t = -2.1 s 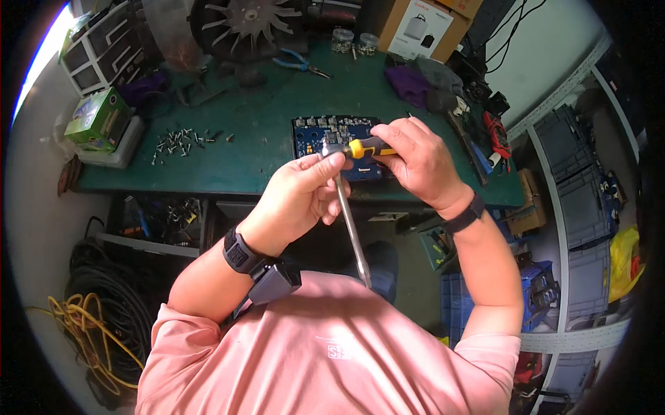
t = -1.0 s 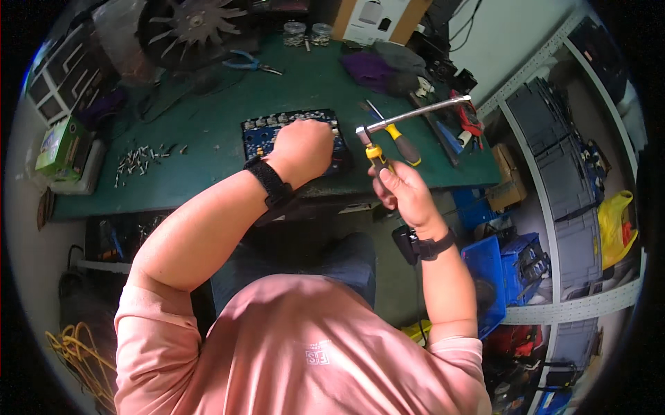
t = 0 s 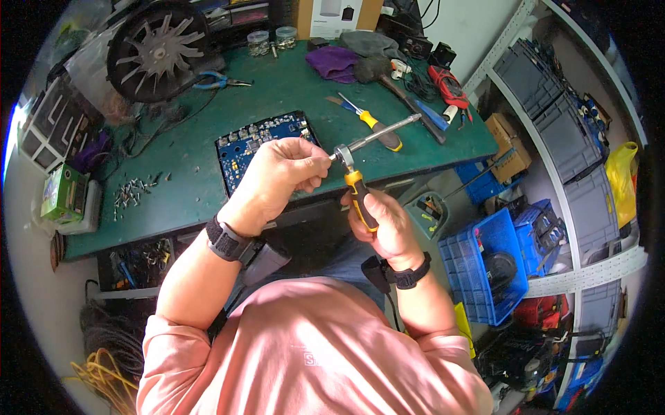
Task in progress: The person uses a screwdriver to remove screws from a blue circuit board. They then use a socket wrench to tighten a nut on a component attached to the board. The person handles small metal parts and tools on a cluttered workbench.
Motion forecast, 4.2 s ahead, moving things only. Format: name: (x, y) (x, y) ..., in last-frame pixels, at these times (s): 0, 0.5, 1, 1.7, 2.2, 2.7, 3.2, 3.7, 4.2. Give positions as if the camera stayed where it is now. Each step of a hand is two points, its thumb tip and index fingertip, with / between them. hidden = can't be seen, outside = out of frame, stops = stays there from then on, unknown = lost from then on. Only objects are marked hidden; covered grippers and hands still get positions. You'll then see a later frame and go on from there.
ratchet wrench with yellow and black handle: (356, 187) (354, 189) (352, 196) (351, 203) (352, 222) (353, 224) (347, 221) stops
long steel socket extension bar: (386, 131) (396, 135) (390, 142) (385, 149) (387, 180) (395, 175) (380, 175) (387, 176) (388, 176)
small metal screw: (332, 157) (334, 160) (332, 166) (330, 174) (339, 189) (335, 196) stops
left hand: (324, 158)/(322, 161) (328, 163)/(326, 165) (330, 164)/(326, 178) (318, 183)/(324, 172) (331, 198)/(335, 190) (328, 201)/(326, 204) (324, 195)/(327, 192) (325, 194)/(329, 200) (321, 197)/(325, 194)
right hand: (374, 193)/(345, 203) (357, 203)/(343, 205) (360, 207)/(341, 214) (362, 214)/(339, 228) (356, 205)/(337, 206) (354, 197)/(337, 184) (352, 192)/(334, 188) (346, 197)/(333, 186) (346, 197)/(334, 188)

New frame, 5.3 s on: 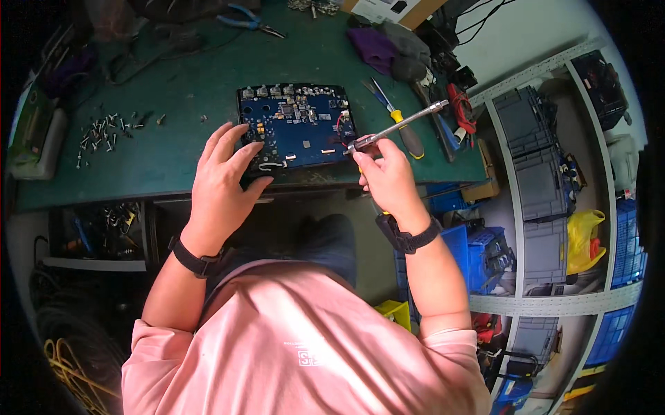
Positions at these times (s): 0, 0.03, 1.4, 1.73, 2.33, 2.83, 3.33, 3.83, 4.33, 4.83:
ratchet wrench with yellow and black handle: (361, 166) (360, 165) (365, 151) (367, 151) (369, 146) (366, 146) (366, 145) (367, 143) (369, 134) (367, 165)
long steel socket extension bar: (401, 123) (401, 124) (391, 121) (398, 124) (395, 122) (389, 122) (382, 110) (386, 96) (382, 97) (386, 86)
blue circuit board in black housing: (295, 127) (296, 126) (296, 125) (297, 126) (294, 123) (298, 122) (281, 105) stops
left hand: (257, 180)/(257, 144) (257, 180)/(257, 144) (260, 178)/(260, 139) (265, 172)/(270, 126) (264, 169)/(275, 123) (255, 165)/(273, 120) (382, 129)/(375, 96) (403, 110)/(386, 104) (405, 111)/(388, 106) (406, 102)/(380, 97)
right hand: (356, 155)/(359, 152) (356, 155)/(359, 152) (357, 158)/(352, 147) (360, 158)/(354, 144) (360, 159)/(347, 143) (357, 159)/(340, 146) (354, 158)/(344, 146) (367, 154)/(362, 135) (363, 139)/(353, 124) (371, 182)/(371, 159)

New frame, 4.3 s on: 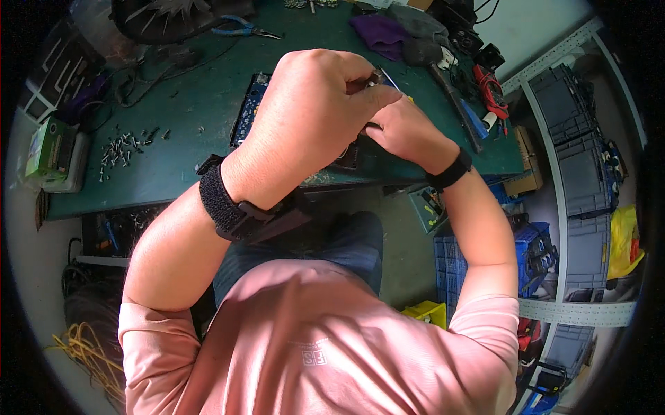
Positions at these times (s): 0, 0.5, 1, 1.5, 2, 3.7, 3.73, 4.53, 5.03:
ratchet wrench with yellow and black handle: (372, 127) (371, 161) (372, 148) (368, 166) (374, 153) (364, 174) (368, 170) (362, 170) (375, 135)
long steel socket extension bar: (371, 83) (371, 70) (390, 76) (379, 62) (380, 59) (381, 61) (382, 60) (343, 132) (355, 119)
left hand: (384, 95)/(365, 92) (384, 84)/(353, 83) (392, 92)/(372, 82) (386, 84)/(362, 80) (383, 82)/(359, 79) (389, 78)/(363, 79) (391, 76)/(365, 79) (388, 72)/(364, 69) (395, 79)/(370, 67)
right hand: (367, 132)/(352, 118) (377, 179)/(375, 154) (380, 158)/(373, 139) (374, 181)/(377, 157) (378, 164)/(375, 141) (362, 188)/(367, 165) (368, 185)/(371, 162) (358, 189)/(364, 163) (383, 141)/(371, 126)

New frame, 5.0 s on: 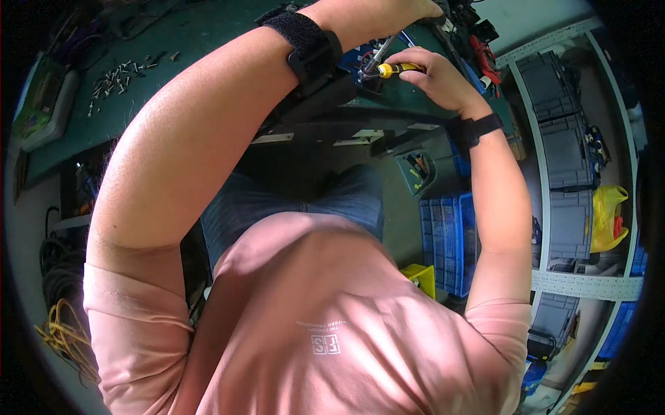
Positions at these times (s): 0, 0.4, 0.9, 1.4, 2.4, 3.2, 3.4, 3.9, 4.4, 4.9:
ratchet wrench with yellow and black handle: (394, 70) (387, 97) (395, 75) (397, 81) (394, 95) (408, 72) (407, 78) (401, 78) stops
long steel socket extension bar: (384, 47) (383, 45) (385, 48) (381, 49) (416, 32) (424, 36) (429, 40) (428, 46) (427, 45) (423, 41)
blue circuit board in black housing: (353, 58) (353, 58) (353, 58) (353, 58) (315, 48) (316, 50) (316, 49) (318, 46) (321, 44) (323, 44)
left hand: (436, 9)/outside (433, 6)/outside (436, 12)/(413, 2) (430, 30)/(407, 7) (308, 78)/(291, 47) (310, 78)/(292, 51) (310, 78)/(292, 51) (308, 79)/(290, 52) (305, 81)/(288, 52) (302, 80)/(288, 52)
right hand: (402, 75)/(391, 61) (388, 111)/(391, 96) (403, 83)/(392, 67) (405, 92)/(403, 78) (392, 107)/(395, 98) (414, 79)/(401, 64) (414, 86)/(403, 71) (403, 86)/(392, 67) (404, 81)/(389, 68) (403, 80)/(391, 65)

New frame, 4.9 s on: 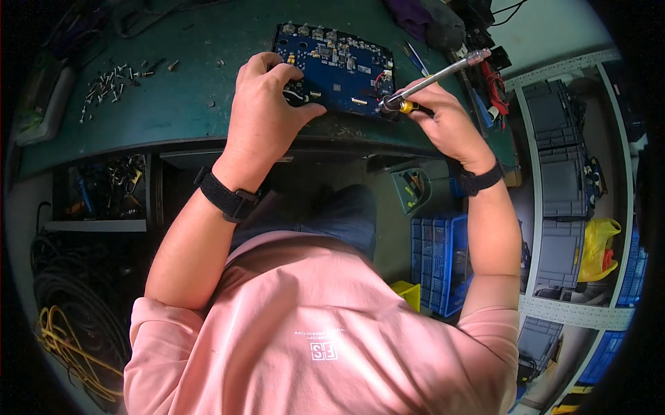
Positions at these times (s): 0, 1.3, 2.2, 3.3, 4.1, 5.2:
ratchet wrench with yellow and black handle: (412, 108) (406, 113) (422, 117) (316, 129) (296, 152) (253, 136)
long steel socket extension bar: (441, 75) (422, 75) (459, 68) (399, 102) (357, 121) (443, 68)
left hand: (307, 105)/(295, 73) (356, 123)/(364, 107) (388, 108)/(386, 97) (309, 72)/(332, 77) (253, 65)/(302, 92) (224, 71)/(272, 71)
right hand: (413, 114)/(403, 97) (408, 116)/(401, 97) (417, 126)/(409, 101) (385, 160)/(405, 125) (388, 131)/(395, 133) (454, 78)/(448, 73)

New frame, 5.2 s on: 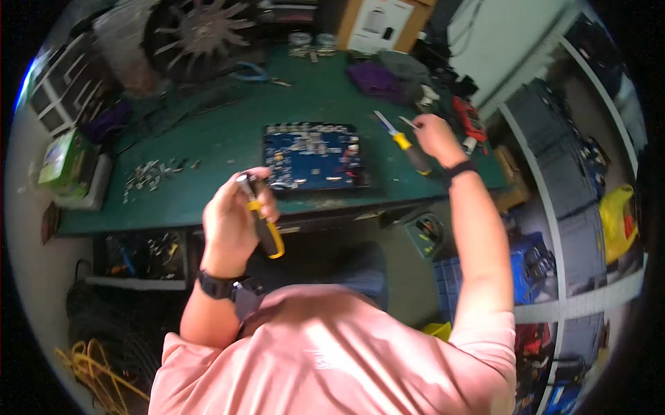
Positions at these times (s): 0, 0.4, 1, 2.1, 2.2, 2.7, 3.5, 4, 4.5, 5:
ratchet wrench with yellow and black handle: (260, 216) (270, 222) (298, 213) (320, 224) (320, 223) (327, 218) (325, 210) (325, 217) (331, 225) (339, 227)
long steel socket extension bar: (409, 122) (406, 124) (414, 145) stops
left hand: (234, 173)/(265, 170) (246, 179)/(277, 173) (272, 175)/(302, 166) (293, 191)/(297, 204) (292, 189)/(296, 205) (296, 188)/(297, 208) (309, 201)/(311, 216) (310, 204)/(309, 213) (314, 203)/(313, 211) (326, 212)/(324, 211)
right hand: (419, 129)/(414, 126) (417, 130)/(411, 127) (306, 234)/(311, 220) (323, 244)/(317, 235) (322, 243)/(322, 232) (327, 233)/(331, 213) (335, 210)/(337, 208) (336, 212)/(337, 209) (340, 211)/(342, 209) (347, 210)/(349, 209)

